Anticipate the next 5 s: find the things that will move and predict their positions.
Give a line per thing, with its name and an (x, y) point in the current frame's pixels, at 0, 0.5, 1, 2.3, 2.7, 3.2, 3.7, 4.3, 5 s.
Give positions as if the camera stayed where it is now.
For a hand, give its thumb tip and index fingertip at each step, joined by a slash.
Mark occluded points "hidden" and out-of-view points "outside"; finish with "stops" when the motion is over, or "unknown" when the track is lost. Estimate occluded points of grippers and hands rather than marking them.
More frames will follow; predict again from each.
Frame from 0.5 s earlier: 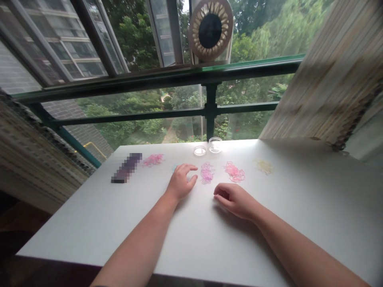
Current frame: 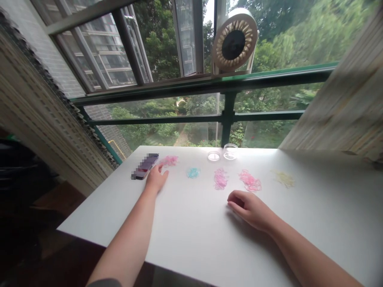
small purple rubber band: hidden hidden (165, 165) (226, 188) (229, 191) (229, 192) (229, 192) stops
left hand: (168, 171)/(163, 165) (170, 172)/(168, 166) (165, 167)/(165, 165) (226, 188)/(222, 186) (228, 192)/(225, 191) (228, 192)/(225, 192) (228, 193)/(225, 192) (228, 193)/(225, 192) (227, 197)/(228, 195)
right hand: (230, 203)/(231, 207) (230, 203)/(231, 207) (230, 203)/(231, 206) (230, 194)/(230, 193) (231, 195)/(232, 193) (232, 196)/(232, 195) (232, 196)/(231, 195) (232, 197)/(233, 198) (232, 198)/(235, 200)

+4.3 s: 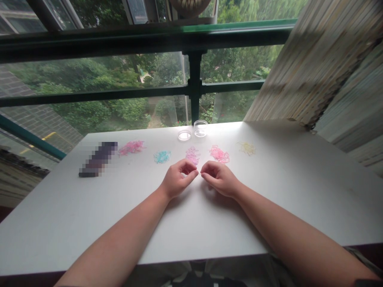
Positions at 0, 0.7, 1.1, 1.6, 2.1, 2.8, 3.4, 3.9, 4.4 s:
small purple rubber band: (199, 172) (200, 174) (201, 175) (201, 174) (201, 174) (200, 176) (198, 173) (187, 161) (191, 161)
left hand: (198, 173)/(196, 171) (198, 176)/(199, 174) (198, 177)/(199, 174) (199, 176)/(199, 174) (199, 176)/(198, 172) (199, 177)/(199, 174) (195, 174)/(196, 171) (187, 163)/(188, 161) (189, 164)/(192, 162)

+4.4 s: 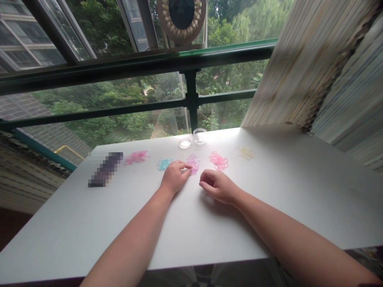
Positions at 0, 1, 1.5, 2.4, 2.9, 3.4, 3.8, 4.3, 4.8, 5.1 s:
small yellow rubber band: hidden hidden hidden hidden hidden hidden (138, 171) (192, 172) (200, 178) (201, 178)
left hand: (190, 170)/(193, 169) (183, 171)/(191, 164) (157, 166)/(156, 162) (134, 174)/(135, 175) (136, 173)/(138, 173) (138, 174)/(138, 170) (138, 172)/(139, 173) (188, 171)/(189, 173) (198, 178)/(199, 180) (199, 180)/(200, 179)

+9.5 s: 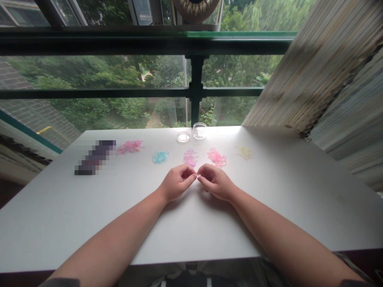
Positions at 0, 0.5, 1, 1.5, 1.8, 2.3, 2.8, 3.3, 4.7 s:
small yellow rubber band: (197, 175) (198, 175) (197, 176) (199, 174) (199, 175) (198, 174) (197, 174) (206, 165) (247, 147)
right hand: (200, 179)/(200, 178) (200, 176)/(200, 177) (200, 178)/(198, 178) (202, 175)/(200, 177) (201, 177)/(197, 177) (201, 176)/(197, 176) (200, 177)/(198, 176) (210, 167)/(208, 168) (257, 155)/(247, 146)

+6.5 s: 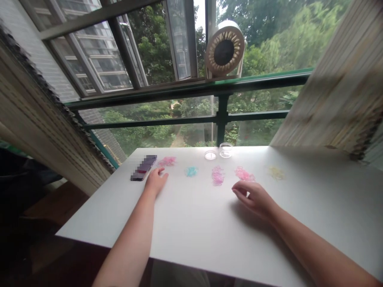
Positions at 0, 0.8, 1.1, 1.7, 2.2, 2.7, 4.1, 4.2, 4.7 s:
small pink rubber band: hidden hidden hidden (164, 170) (207, 170) (222, 184) (223, 186) stops
left hand: (168, 173)/(165, 169) (167, 172)/(161, 167) (167, 172)/(161, 168) (164, 169)/(163, 169) (207, 172)/(206, 170) (221, 187)/(221, 185) (221, 188)/(222, 189) stops
right hand: (237, 191)/(235, 193) (231, 198)/(230, 201) (231, 198)/(231, 201) (231, 196)/(232, 200) (226, 204)/(226, 201) (225, 191)/(224, 187) (228, 190)/(228, 191) stops

